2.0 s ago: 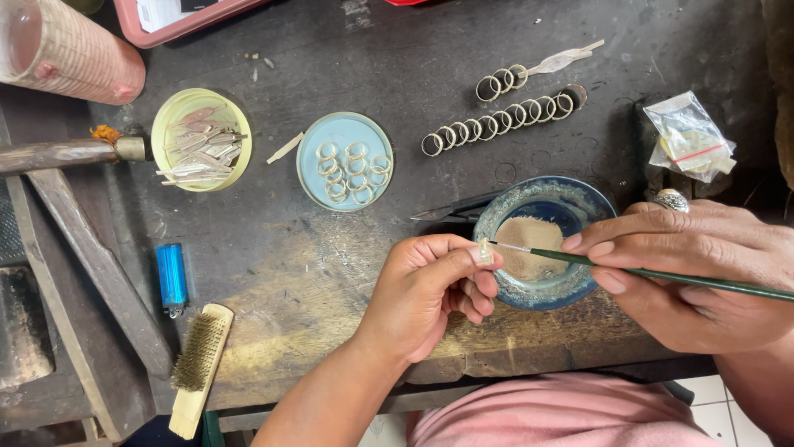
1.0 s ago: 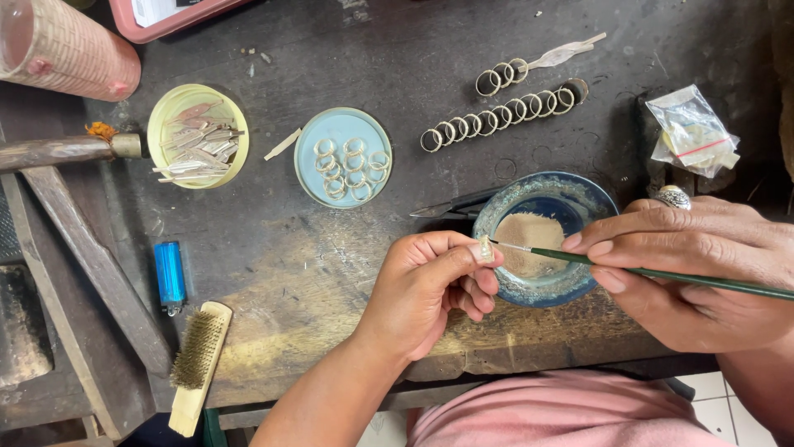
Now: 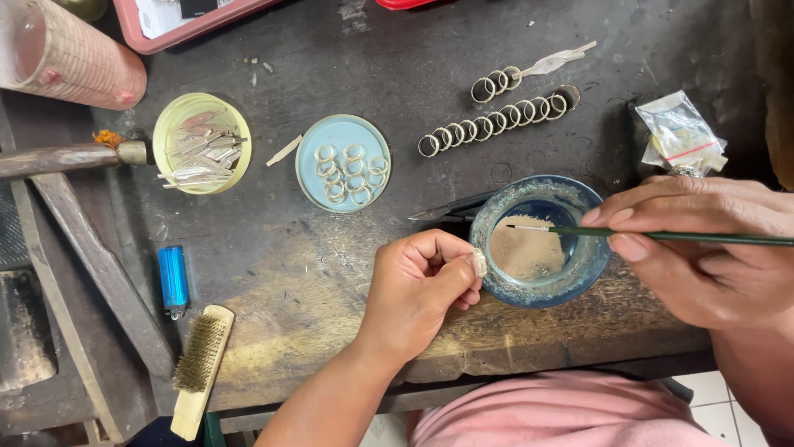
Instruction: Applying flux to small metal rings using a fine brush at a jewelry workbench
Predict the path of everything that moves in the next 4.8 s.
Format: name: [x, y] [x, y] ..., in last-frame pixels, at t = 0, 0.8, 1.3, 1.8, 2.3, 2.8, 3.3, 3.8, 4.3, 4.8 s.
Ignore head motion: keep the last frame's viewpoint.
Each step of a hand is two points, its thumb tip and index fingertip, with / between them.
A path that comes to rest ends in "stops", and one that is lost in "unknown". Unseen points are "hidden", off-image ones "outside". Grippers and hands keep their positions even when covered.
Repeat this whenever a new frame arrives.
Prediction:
fine green-handled paintbrush: [658, 235] [777, 201] [776, 346] [731, 333] [702, 346] [697, 348] [700, 346] [704, 347] [729, 316] [716, 325]
small silver ring: [479, 262] [492, 273] [531, 332] [535, 333] [529, 324] [528, 320] [533, 319] [536, 319] [507, 320] [463, 319]
left hand: [474, 264]/[477, 274] [484, 274]/[482, 288] [523, 337]/[524, 336] [541, 344]/[534, 351] [536, 334]/[532, 340] [535, 331]/[531, 337] [533, 328]/[533, 333] [533, 329]/[532, 331] [500, 327]/[497, 316] [457, 325]/[459, 322]
right hand: [617, 231]/[614, 221] [682, 221]/[667, 211] [720, 344]/[702, 333] [689, 330]/[677, 322] [665, 349]/[655, 332] [657, 346]/[651, 334] [656, 343]/[652, 331] [670, 346]/[664, 330] [686, 315]/[674, 302] [684, 322]/[667, 309]

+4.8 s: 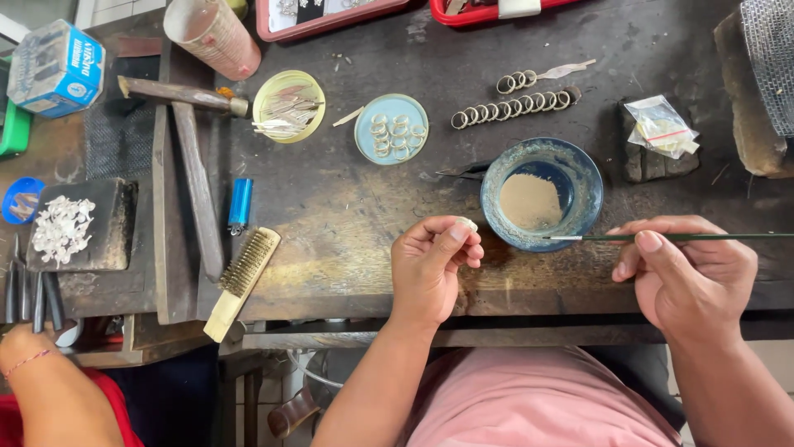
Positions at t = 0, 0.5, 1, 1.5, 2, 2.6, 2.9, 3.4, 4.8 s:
fine green-handled paintbrush: [670, 237] [659, 245] [661, 244] [679, 241] [696, 202] [691, 204] [663, 252] [655, 265] [650, 273]
small silver ring: [468, 225] [462, 234] [481, 244] [495, 247] [506, 249] [507, 242] [509, 239] stops
left hand: [462, 227]/[464, 229] [457, 233]/[462, 231] [476, 246]/[477, 236] [491, 247]/[490, 241] [501, 247]/[501, 241] [502, 241]/[502, 236] [504, 238]/[504, 231] stops
right hand: [643, 234]/[634, 232] [642, 240]/[635, 239] [640, 240]/[631, 238] [636, 234]/[625, 238] [646, 189]/[641, 191] [643, 191]/[638, 191] [634, 251]/[628, 246] [620, 266]/[619, 257] [608, 269]/[609, 261]

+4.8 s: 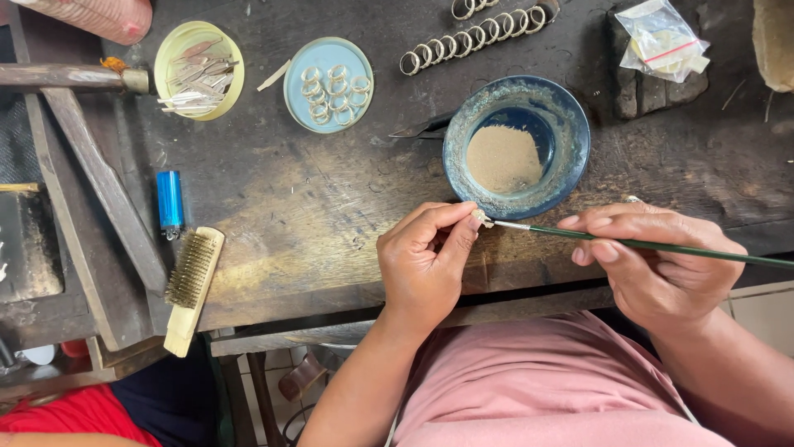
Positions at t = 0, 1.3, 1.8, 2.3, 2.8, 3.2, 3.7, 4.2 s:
fine green-handled paintbrush: [648, 245] [664, 245] [756, 164] outside outside outside outside outside
small silver ring: [483, 219] [485, 220] [458, 213] [442, 14] outside outside stops
left hand: [475, 217]/[475, 209] [477, 218]/[478, 211] [458, 209]/[458, 203] [429, 20]/[439, 24] outside outside/[442, 13] outside/[444, 12] outside/[439, 16]
right hand: [597, 243]/[598, 231] [619, 245]/[619, 238] [704, 169]/[692, 149] outside outside outside outside outside

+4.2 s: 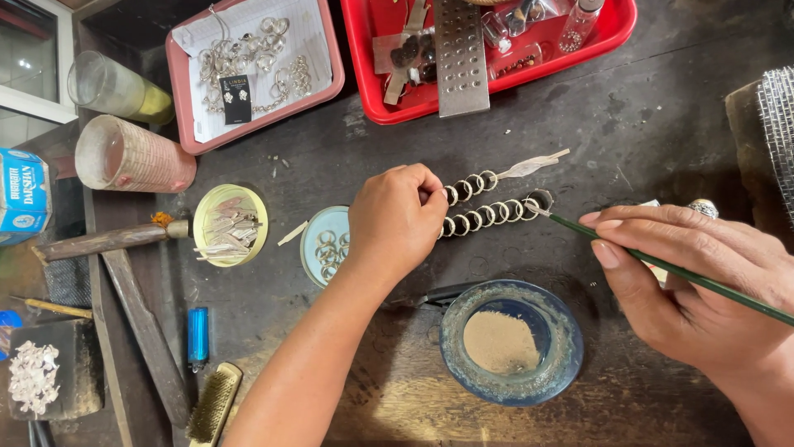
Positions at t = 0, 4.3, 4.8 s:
fine green-handled paintbrush: [664, 264] [655, 273] [647, 282]
right hand: [601, 231]/[604, 227] [602, 243]/[603, 237] [590, 245]/[591, 241]

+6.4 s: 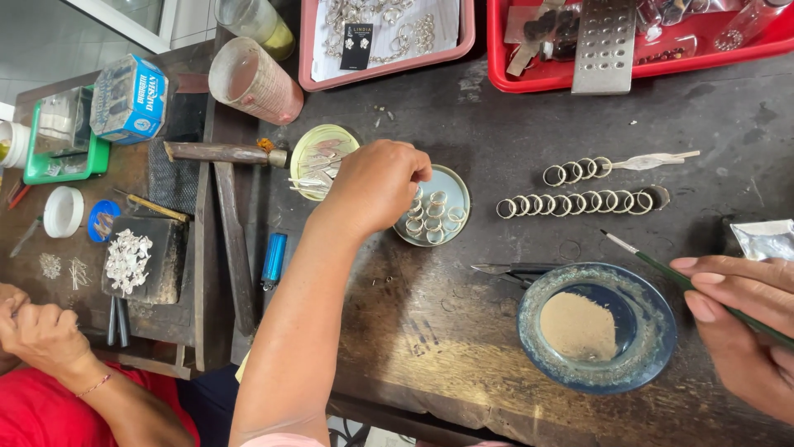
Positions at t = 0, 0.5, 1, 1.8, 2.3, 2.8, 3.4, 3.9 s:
fine green-handled paintbrush: [707, 291] [710, 292] [788, 339] [787, 420] [781, 436] outside [779, 304] [786, 279]
small silver ring: [417, 190] [416, 186] [539, 325] [545, 350] [539, 347] [534, 346] [546, 325] [546, 311]
left hand: [400, 183]/[418, 188] [406, 180]/[419, 180] [538, 318]/[550, 308] [548, 335]/[556, 330] [542, 331]/[552, 325] [538, 327]/[549, 323] [542, 318]/[545, 311] [543, 314]/[545, 307]
right hand: [695, 309]/[698, 280] [695, 302]/[698, 278] [698, 277]/[696, 285] [698, 395]/[698, 394] unknown

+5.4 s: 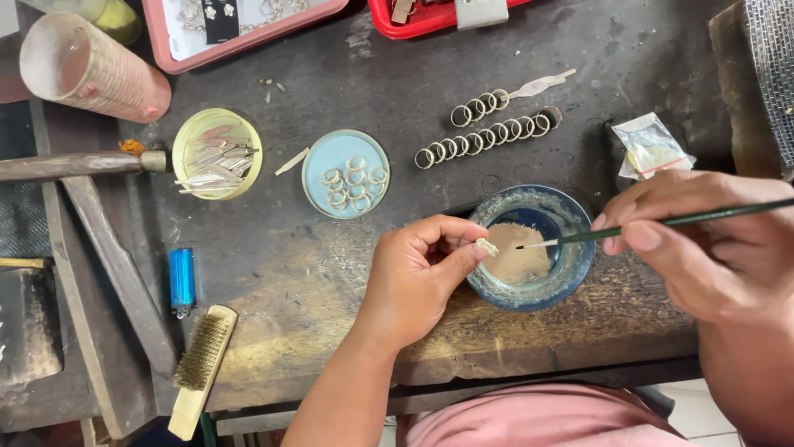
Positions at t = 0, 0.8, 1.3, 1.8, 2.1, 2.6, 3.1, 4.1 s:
fine green-handled paintbrush: [664, 222] [651, 246] [649, 253] [647, 256] [646, 251] [680, 165] [674, 162] [649, 256]
right hand: [632, 227]/[621, 219] [595, 247]/[593, 234] [594, 252]/[593, 239] [595, 252]/[596, 242] [599, 248]/[596, 238] [610, 183]/[603, 190] [603, 187]/[598, 191] [604, 255]/[602, 242]

